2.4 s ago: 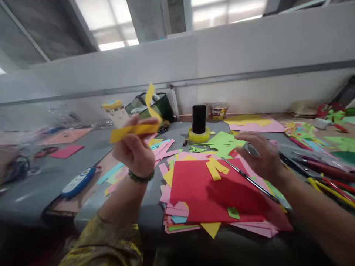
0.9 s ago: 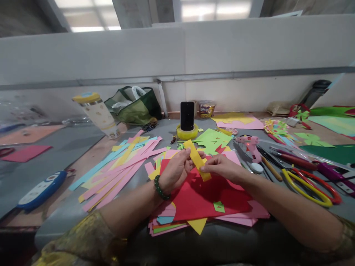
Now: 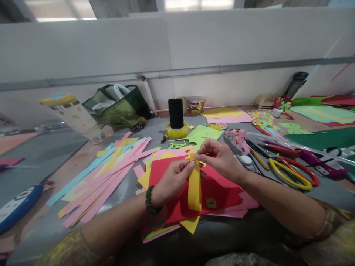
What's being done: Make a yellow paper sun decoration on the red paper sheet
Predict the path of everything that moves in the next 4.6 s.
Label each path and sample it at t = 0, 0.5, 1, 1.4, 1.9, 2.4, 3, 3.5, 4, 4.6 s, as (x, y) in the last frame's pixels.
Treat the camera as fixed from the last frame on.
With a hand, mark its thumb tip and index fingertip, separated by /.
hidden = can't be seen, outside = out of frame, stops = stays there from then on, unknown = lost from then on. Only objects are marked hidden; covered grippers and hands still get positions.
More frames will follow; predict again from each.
yellow paper strip: (194, 181) (195, 182) (190, 162) (177, 150) (180, 143) (187, 158) (175, 161) (172, 158) (169, 158) (167, 155)
slim metal craft knife: (229, 171) (229, 171) (229, 171) (229, 171) (229, 171) (229, 171) (224, 166) (221, 163) (209, 155) (205, 145)
left hand: (204, 161)/(204, 175) (204, 163)/(201, 177) (187, 151)/(192, 160) (173, 139)/(175, 142) (172, 141)/(166, 144) (180, 146)/(176, 137) (188, 163)/(181, 170) (187, 157)/(181, 161) (181, 151)/(175, 154) (176, 145)/(176, 147)
right hand: (193, 157)/(201, 156) (191, 158)/(201, 157) (182, 172)/(199, 173) (185, 164)/(191, 170) (199, 144)/(198, 150) (195, 156)/(201, 163) (215, 166)/(225, 162) (224, 165)/(227, 166) (210, 164)/(225, 167) (205, 148)/(201, 148)

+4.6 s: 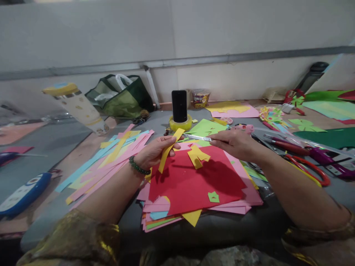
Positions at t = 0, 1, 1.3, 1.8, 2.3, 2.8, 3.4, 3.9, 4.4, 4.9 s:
yellow paper strip: (169, 149) (171, 150) (175, 159) (173, 157) (186, 158) (192, 143) (195, 159) (194, 163) (194, 163) (191, 149)
slim metal craft knife: (210, 140) (209, 139) (206, 143) (213, 146) (212, 165) stops
left hand: (179, 138)/(179, 141) (184, 142)/(180, 146) (192, 148)/(190, 155) (186, 146)/(188, 150) (201, 155)/(196, 160) (190, 138)/(190, 150) (195, 160)/(197, 170) (199, 158)/(196, 168) (197, 158)/(195, 169) (196, 150)/(188, 161)
right hand: (209, 142)/(205, 143) (208, 141)/(204, 140) (201, 146)/(198, 143) (210, 147)/(215, 154) (196, 148)/(201, 154) (207, 151)/(206, 156) (197, 155)/(202, 156) (197, 156)/(200, 150) (197, 156)/(198, 149) (188, 162)/(194, 162)

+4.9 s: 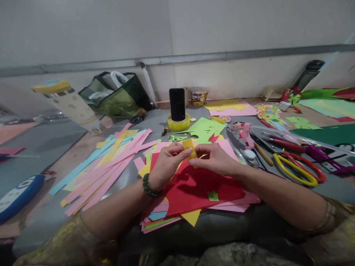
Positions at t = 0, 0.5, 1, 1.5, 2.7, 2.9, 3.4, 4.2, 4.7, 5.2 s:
yellow paper strip: (190, 149) (188, 148) (193, 158) (179, 142) (176, 139) (176, 138) (184, 144) (189, 159) (191, 155) (179, 144)
slim metal craft knife: (211, 164) (211, 164) (215, 166) (217, 167) (210, 145) (210, 145) (209, 149) (222, 178) stops
left hand: (194, 149)/(186, 161) (190, 147)/(185, 153) (195, 163)/(187, 172) (178, 142)/(181, 145) (175, 138)/(178, 139) (175, 138)/(178, 139) (188, 144)/(186, 150) (191, 158)/(189, 162) (186, 157)/(176, 151) (181, 149)/(179, 150)
right hand: (187, 161)/(193, 161) (190, 154)/(197, 161) (195, 161)/(209, 165) (219, 170)/(222, 168) (207, 145)/(211, 156) (208, 145)/(209, 155) (200, 143)/(203, 153) (210, 173)/(224, 176) (207, 154)/(207, 151) (202, 145)/(203, 146)

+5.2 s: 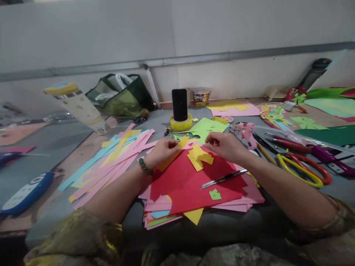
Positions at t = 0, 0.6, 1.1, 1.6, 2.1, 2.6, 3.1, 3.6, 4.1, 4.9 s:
yellow paper strip: (182, 144) (192, 151) (195, 149) (196, 150) (195, 151) (195, 151) (195, 153) (197, 151) (196, 151) (191, 143)
left hand: (184, 149)/(182, 150) (193, 144)/(189, 147) (196, 152)/(196, 157) (196, 148)/(195, 153) (198, 149)/(193, 157) (198, 150)/(194, 156) (199, 150)/(192, 157) (198, 152)/(191, 157) (200, 155)/(195, 159) (189, 143)/(185, 147)
right hand: (204, 145)/(206, 146) (193, 154)/(196, 161) (194, 153)/(202, 154) (194, 153)/(204, 155) (196, 155)/(200, 150) (198, 155)/(201, 149) (199, 156)/(200, 151) (200, 153)/(203, 145) (199, 154)/(201, 147) (209, 169)/(211, 161)

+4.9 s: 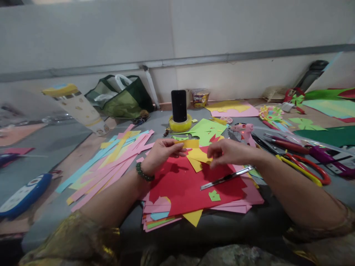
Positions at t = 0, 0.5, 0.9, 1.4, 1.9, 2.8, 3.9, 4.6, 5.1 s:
yellow paper strip: (190, 144) (181, 136) (182, 136) (190, 140) (189, 148) (205, 145) (197, 145) (174, 143) (170, 143)
slim metal craft knife: (226, 178) (218, 163) (214, 162) (209, 159) (228, 132) (219, 139) (210, 144) (205, 149) (208, 150)
left hand: (188, 144)/(184, 148) (176, 140)/(176, 141) (175, 139)/(176, 140) (184, 143)/(185, 145) (189, 147)/(182, 151) (192, 162)/(187, 163) (195, 156)/(190, 155) (177, 142)/(181, 139) (171, 138)/(176, 136)
right hand: (208, 170)/(210, 162) (204, 158)/(212, 159) (200, 157)/(209, 158) (197, 145)/(203, 149) (212, 133)/(219, 137) (208, 149)/(206, 144) (196, 152)/(215, 150) (196, 157)/(207, 155) (199, 163)/(205, 158)

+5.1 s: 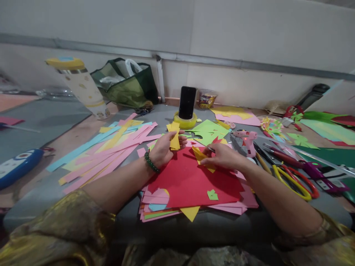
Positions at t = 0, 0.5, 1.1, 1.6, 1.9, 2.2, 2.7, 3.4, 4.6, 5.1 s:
yellow paper strip: (175, 137) (176, 140) (177, 144) (185, 142) (178, 141) (184, 145) (189, 157) (187, 143) (174, 152) (174, 152)
bunch of short yellow paper pieces: (202, 159) (202, 156) (205, 153) (203, 160) (213, 157) (210, 159) (192, 155) (187, 143) (172, 153) (172, 153)
slim metal craft knife: (210, 150) (211, 151) (208, 145) (206, 146) (219, 144) (219, 145) (207, 143) (210, 144) (203, 166) (202, 165)
pink paper strip: hidden hidden hidden hidden hidden hidden hidden hidden (124, 141) (122, 110)
left hand: (176, 133)/(182, 132) (177, 135)/(184, 133) (184, 140)/(186, 138) (200, 146)/(195, 146) (188, 140)/(190, 140) (193, 150)/(193, 148) (194, 143)/(204, 154) (191, 150)/(188, 155) (125, 143)/(122, 137) (129, 111)/(125, 110)
right hand: (199, 162)/(206, 158) (206, 159)/(209, 159) (198, 154)/(207, 151) (189, 156)/(192, 138) (200, 160)/(207, 156) (197, 156)/(205, 156) (190, 158)/(195, 160) (201, 148)/(202, 145) (203, 166)/(200, 163) (200, 156)/(201, 158)

